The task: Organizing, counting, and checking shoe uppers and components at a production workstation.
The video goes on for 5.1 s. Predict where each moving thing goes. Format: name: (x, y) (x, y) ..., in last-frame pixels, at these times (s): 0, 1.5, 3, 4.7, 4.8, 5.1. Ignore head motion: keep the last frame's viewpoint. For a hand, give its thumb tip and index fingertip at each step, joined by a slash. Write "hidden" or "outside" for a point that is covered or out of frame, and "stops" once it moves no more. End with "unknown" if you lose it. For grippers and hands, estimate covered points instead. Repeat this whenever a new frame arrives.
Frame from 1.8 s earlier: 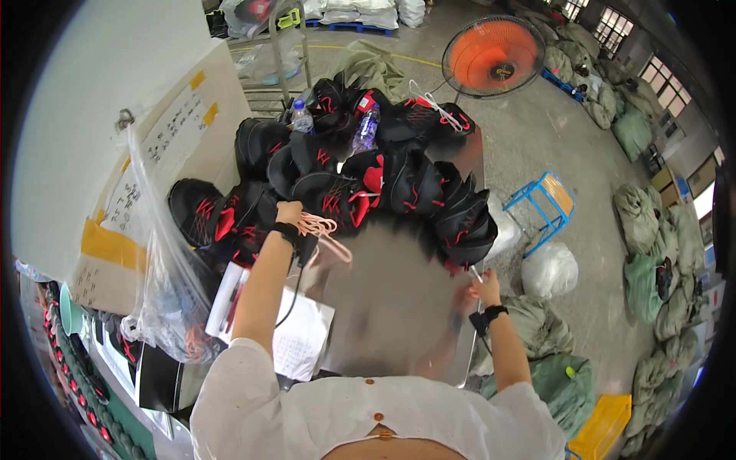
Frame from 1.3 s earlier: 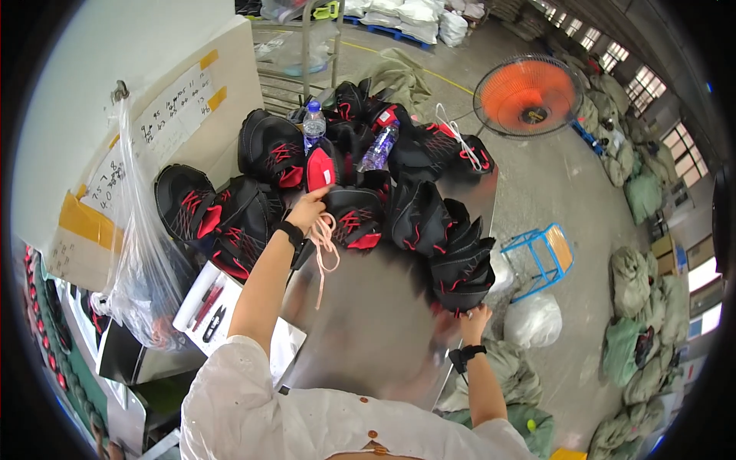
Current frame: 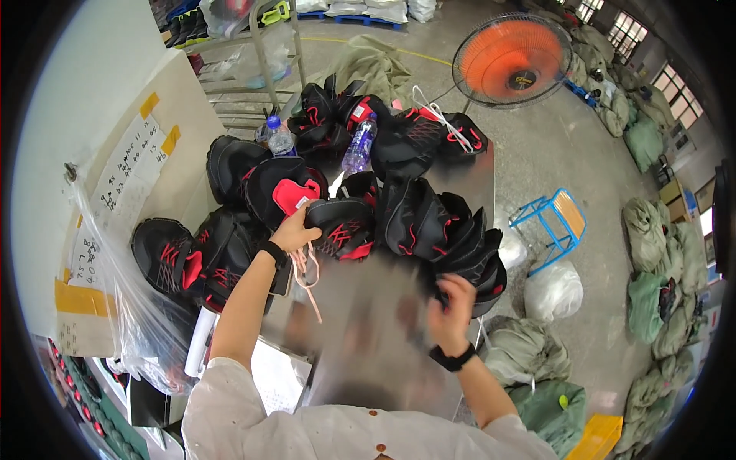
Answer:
bundle of black and red shoe uppers: (385, 221) (386, 217) (404, 239) hidden hidden hidden
pink cord: (305, 269) hidden (314, 339) hidden hidden hidden
white cord: (481, 333) (481, 333) (526, 338) hidden hidden hidden
left hand: (320, 232)/(317, 199) (316, 222)/(336, 223) (327, 264)/(334, 261) unknown
right hand: (438, 301)/(445, 280) (389, 230)/(353, 214) (459, 326)/(474, 316) unknown

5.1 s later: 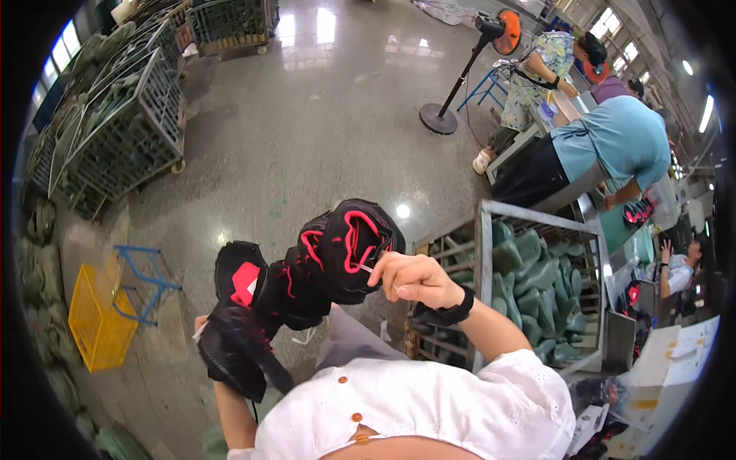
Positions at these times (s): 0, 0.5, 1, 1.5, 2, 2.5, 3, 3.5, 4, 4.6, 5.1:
bundle of black and red shoe uppers: (293, 287) (274, 109) (356, 21) outside (459, 6) (518, 13) (583, 64) (572, 91) (574, 92) (574, 92) hidden
pink cord: hidden hidden hidden hidden hidden hidden (578, 43) hidden hidden (488, 10) (457, 5)
white cord: (370, 270) (333, 71) (391, 14) outside (480, 8) (532, 23) (571, 40) hidden hidden (473, 1) outside
left hand: (215, 319)/(220, 317) (217, 126)/(217, 126) (316, 18)/(315, 19) outside outside (510, 5)/(509, 5) (576, 51)/(576, 50) (582, 90)/(583, 93) (554, 38)/(556, 38) (485, 8)/(485, 11) (450, 0)/(451, 3)
right hand: (399, 293)/(402, 298) (349, 65)/(351, 78) (395, 13)/(396, 20) outside (472, 9)/(471, 11) (538, 16)/(536, 16) (568, 58)/(568, 59) (557, 67)/(556, 69) (554, 21)/(553, 23) outside outside/(436, 2)

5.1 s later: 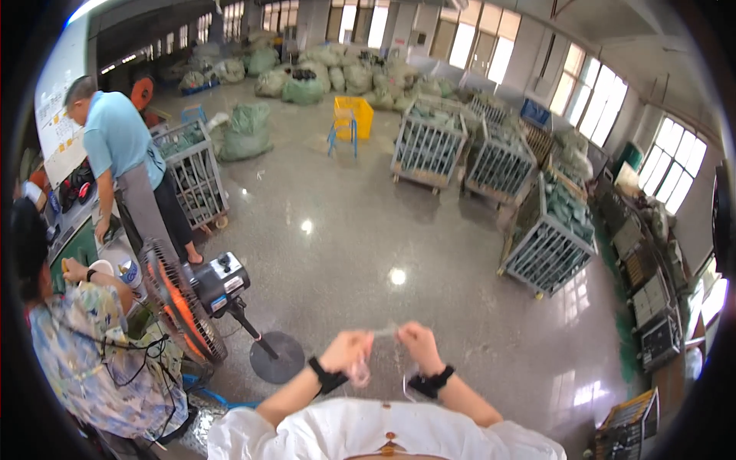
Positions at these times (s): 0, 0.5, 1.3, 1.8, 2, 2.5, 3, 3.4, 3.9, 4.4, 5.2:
pink cord: (359, 370) (374, 189) (319, 135) (286, 113) (274, 117) (264, 107) (250, 99) (250, 94) (231, 101) (217, 103) (199, 102)
white cord: (385, 332) (385, 217) (317, 126) (281, 109) (267, 111) hidden hidden hidden hidden hidden hidden
left hand: (369, 335)/(368, 349) (364, 163)/(364, 174) (313, 127)/(313, 132) (282, 115)/(282, 115) (270, 116)/(268, 115) (254, 109)/(250, 107) (249, 97)/(247, 99) (249, 93)/(249, 95) (228, 98)/(227, 100) (215, 104)/(215, 104) (196, 103)/(196, 102)
right hand: (398, 332)/(394, 332) (380, 193)/(371, 197) (315, 129)/(312, 133) (287, 109)/(286, 111) (272, 112)/(271, 114) (261, 107)/(262, 108) (250, 96)/(250, 97) (251, 93)/(251, 94) (242, 103)/(243, 104) (223, 103)/(223, 104) (203, 102)/(201, 102)

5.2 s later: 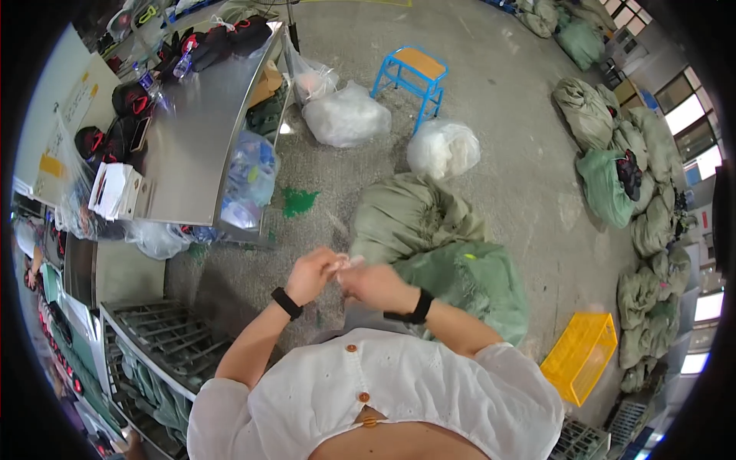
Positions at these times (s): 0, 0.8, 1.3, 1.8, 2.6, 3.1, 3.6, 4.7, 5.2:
pink cord: (343, 264) (359, 135) (349, 99) hidden hidden hidden hidden hidden hidden
green woven sack: (471, 287) (471, 287) (471, 287) (471, 287) (471, 287) (467, 309) (488, 317) (438, 325) hidden
bundle of black and red shoe uppers: hidden hidden hidden hidden hidden hidden (452, 303) (428, 148) (185, 113)
left hand: (329, 260)/(328, 259) (351, 138)/(353, 135) (342, 92)/(344, 90) (313, 75)/(310, 72) (352, 173)/(354, 172) (404, 267)/(418, 270) (474, 261)/(487, 251) (320, 247)/(330, 215) (211, 227)/(190, 205)
right hand: (350, 289)/(343, 283) (362, 136)/(362, 136) (355, 97)/(354, 101) (389, 164)/(389, 170) (393, 240)/(393, 240) (436, 335)/(446, 341) (441, 314)/(444, 313) (546, 113)/(562, 78) outside

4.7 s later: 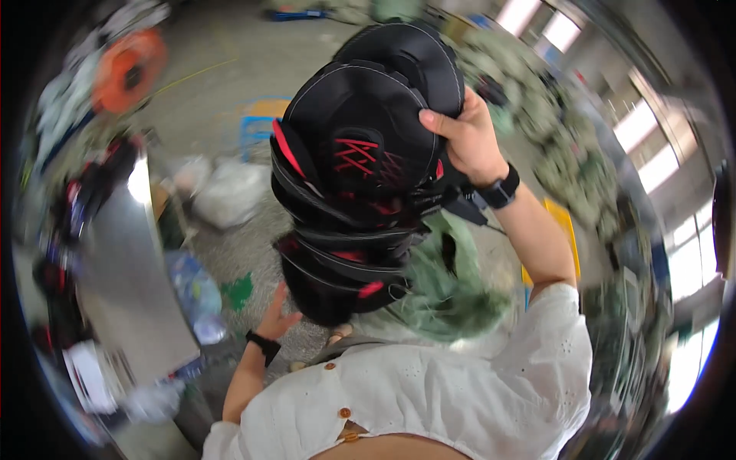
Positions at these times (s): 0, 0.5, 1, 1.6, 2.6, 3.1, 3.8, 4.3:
bundle of black and red shoe uppers: (357, 184) (130, 273) (106, 299) (120, 308) (109, 275) (108, 278) (111, 278) (116, 277)
left hand: (299, 313)/(287, 284) (207, 361)/(174, 356) (161, 358)/(161, 339) (139, 363)/(130, 396) (162, 348)/(149, 359) (93, 288)/(86, 284) (100, 317)/(102, 326) (106, 304)/(103, 315)
right hand: (420, 115)/(420, 84) (97, 140)/(92, 111) (56, 248)/(53, 229) (147, 258)/(130, 275) (150, 244)/(142, 246) (94, 267)/(81, 273) (96, 286)/(98, 300) (86, 243)/(86, 247)

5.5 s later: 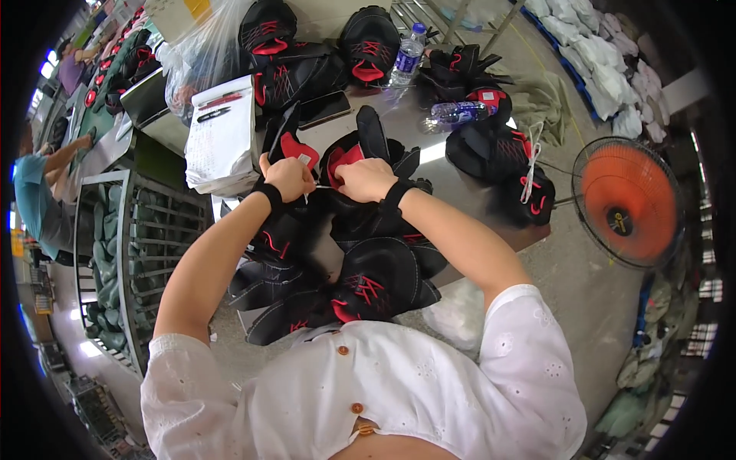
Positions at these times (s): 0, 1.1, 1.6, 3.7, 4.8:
bundle of black and red shoe uppers: (343, 236) (329, 238) (331, 247) (384, 232) (427, 198)
left hand: (311, 188)/(306, 188) (328, 192)/(322, 198) (320, 175)/(318, 179) (352, 239)/(352, 225) (420, 162)/(402, 138)
right hand: (344, 189)/(346, 180) (330, 153)/(329, 162) (328, 180)/(334, 176) (418, 243)/(474, 229) (458, 231)/(464, 216)

